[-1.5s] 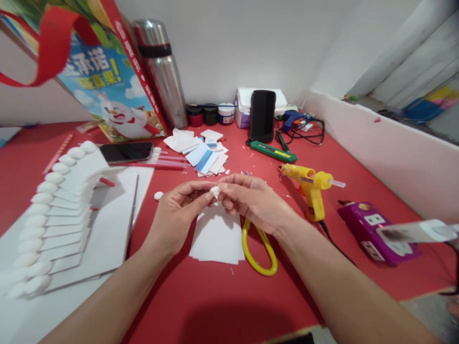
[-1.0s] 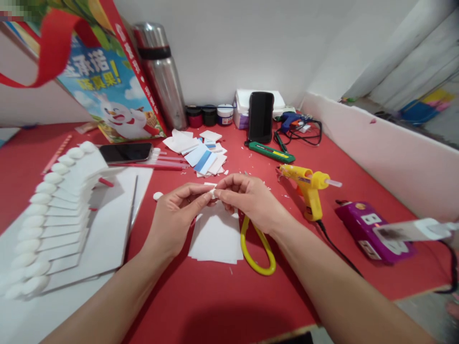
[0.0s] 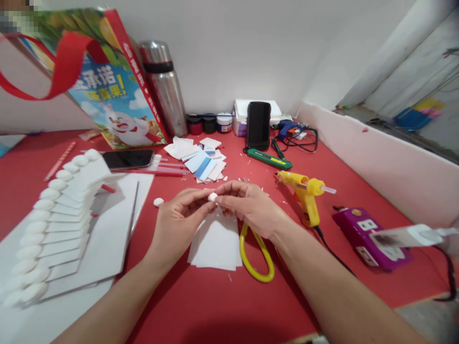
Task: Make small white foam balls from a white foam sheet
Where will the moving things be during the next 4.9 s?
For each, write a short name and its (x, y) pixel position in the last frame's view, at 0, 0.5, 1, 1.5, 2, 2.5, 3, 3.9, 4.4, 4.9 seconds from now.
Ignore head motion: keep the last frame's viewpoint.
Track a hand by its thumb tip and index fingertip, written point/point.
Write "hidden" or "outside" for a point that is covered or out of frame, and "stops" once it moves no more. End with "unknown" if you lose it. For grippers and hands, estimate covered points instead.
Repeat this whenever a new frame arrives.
scissors with yellow and red handles: (255, 246) (255, 246) (255, 246) (255, 246) (255, 246) (255, 246) (255, 246) (273, 229) (257, 249) (253, 246)
left hand: (217, 203)/(216, 193) (217, 203)/(216, 194) (218, 202)/(211, 196) (213, 199)/(211, 197) (213, 201)/(212, 203) (215, 202)/(215, 204) (213, 205)/(214, 207) (217, 210)/(213, 202) (216, 211)/(215, 207) (218, 214)/(218, 207)
right hand: (214, 200)/(218, 196) (214, 197)/(218, 198) (213, 197)/(215, 197) (216, 194)/(215, 201) (221, 198)/(216, 202) (221, 200)/(217, 206) (222, 196)/(221, 200) (276, 232)/(273, 218) (241, 266)/(256, 222) (240, 261)/(254, 221)

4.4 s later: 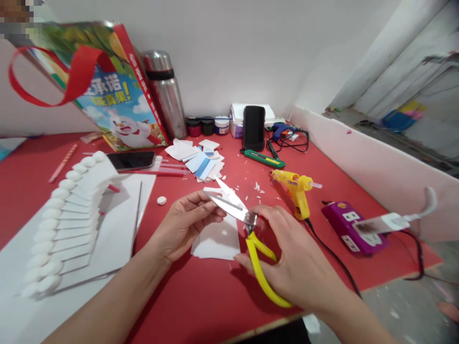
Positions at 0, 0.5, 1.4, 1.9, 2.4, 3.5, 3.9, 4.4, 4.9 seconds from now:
small white foam ball: hidden hidden hidden (220, 206) (220, 209) (208, 194) (213, 192) (225, 166) (225, 166)
scissors with yellow and red handles: (254, 237) (251, 236) (250, 236) (265, 220) (258, 216) (260, 242) stops
stack of thin white sheets: (217, 235) (217, 235) (217, 235) (217, 235) (217, 235) (217, 235) (217, 235) (217, 235) (216, 214)
left hand: (217, 204)/(216, 202) (219, 207)/(218, 202) (217, 209)/(219, 207) (216, 210)/(221, 199) (224, 217)/(219, 204) (210, 199)/(206, 192) (212, 201)/(212, 190) (201, 198)/(204, 192) (192, 206)/(196, 199)
right hand: (241, 254)/(253, 214) (239, 250)/(251, 214) (242, 243)/(251, 215) (266, 223)/(270, 211) (262, 219)/(268, 217) (240, 220)/(236, 220) (211, 194)/(207, 194) (250, 170)/(238, 159) (218, 205)/(206, 200)

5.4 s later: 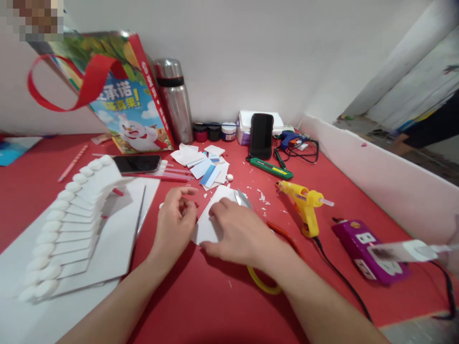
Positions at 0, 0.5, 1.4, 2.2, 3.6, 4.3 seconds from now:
stack of thin white sheets: (210, 218) (261, 165) (245, 187) (210, 229) (208, 258) (208, 258)
single thin white sheet: hidden hidden hidden hidden (230, 218) (209, 195)
left hand: (193, 204)/(196, 192) (205, 207)/(193, 182) (191, 187)/(199, 178) (203, 190)/(202, 186) (207, 196)/(206, 192) (199, 196)/(202, 182)
right hand: (207, 236)/(211, 220) (284, 157)/(283, 159) (250, 178)/(252, 178) (219, 245)/(219, 236) (233, 183)/(227, 188) (217, 202)/(208, 193)

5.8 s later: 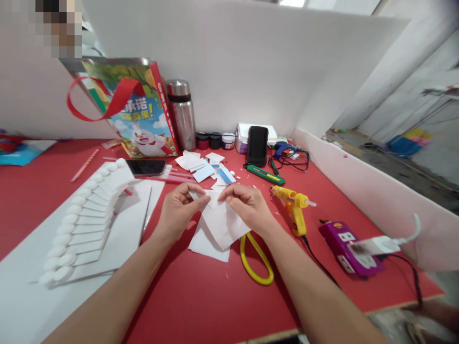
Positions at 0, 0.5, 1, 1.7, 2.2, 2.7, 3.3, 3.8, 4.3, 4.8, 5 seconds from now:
single thin white sheet: (224, 218) (227, 213) (230, 210) (228, 212) (225, 211) (221, 206) (220, 203) (215, 246) (203, 266) (224, 260) (237, 250)
left hand: (210, 197)/(202, 192) (209, 196)/(210, 193) (208, 198)/(209, 197) (214, 204)/(215, 189) (214, 202)/(214, 193) (205, 200)/(211, 194) (195, 193)/(198, 182) (201, 211)/(217, 201) (204, 216)/(209, 215) (203, 212)/(220, 202) (209, 208)/(220, 197)
right hand: (227, 198)/(221, 197) (221, 199)/(219, 191) (233, 199)/(225, 197) (227, 189)/(225, 201) (222, 203)/(219, 204) (226, 203)/(211, 205) (246, 183)/(242, 176) (214, 205)/(215, 199) (215, 212)/(215, 217) (224, 187)/(224, 198) (223, 190)/(227, 202)

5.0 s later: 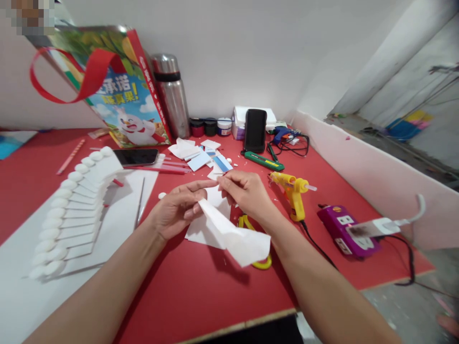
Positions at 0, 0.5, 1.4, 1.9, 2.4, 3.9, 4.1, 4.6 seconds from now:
single thin white sheet: (235, 237) (236, 222) (253, 223) (248, 229) (247, 230) (244, 225) (242, 223) (231, 216)
left hand: (205, 196)/(216, 185) (213, 197)/(216, 188) (209, 200)/(214, 204) (214, 195)/(213, 209) (215, 203)/(211, 210) (208, 200)/(210, 206) (212, 195)/(213, 204) (209, 193)/(210, 202)
right hand: (219, 177)/(224, 189) (199, 206)/(207, 212) (219, 198)/(222, 207) (220, 199)/(225, 208) (221, 201)/(224, 210) (220, 195)/(220, 206) (220, 194)/(218, 204) (217, 178)/(216, 193)

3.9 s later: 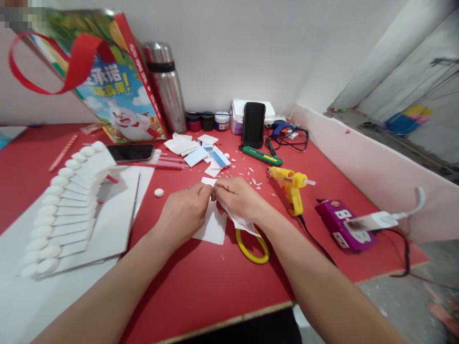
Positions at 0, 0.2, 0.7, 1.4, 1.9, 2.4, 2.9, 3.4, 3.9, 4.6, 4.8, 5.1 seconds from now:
single thin white sheet: (241, 221) (239, 218) (228, 212) (223, 218) (217, 221) (231, 216) (235, 214) (234, 215) (234, 212) (230, 217) stops
left hand: (204, 195)/(207, 202) (209, 191)/(210, 200) (205, 188)/(207, 197) (205, 189)/(205, 197) (206, 191)/(206, 198) (205, 190)/(208, 197) (208, 192)/(209, 188) (208, 193)/(212, 182) (208, 192)/(210, 196) (207, 192)/(209, 188) (208, 191)/(210, 185) (209, 191)/(214, 185)
right hand: (216, 191)/(216, 201) (216, 190)/(215, 200) (213, 173)/(212, 189) (207, 186)/(213, 188) (207, 188)/(213, 192) (209, 189)/(213, 187) (214, 188)/(219, 189) (212, 186)/(217, 189) (211, 188)/(214, 189) (213, 188)/(216, 191) stops

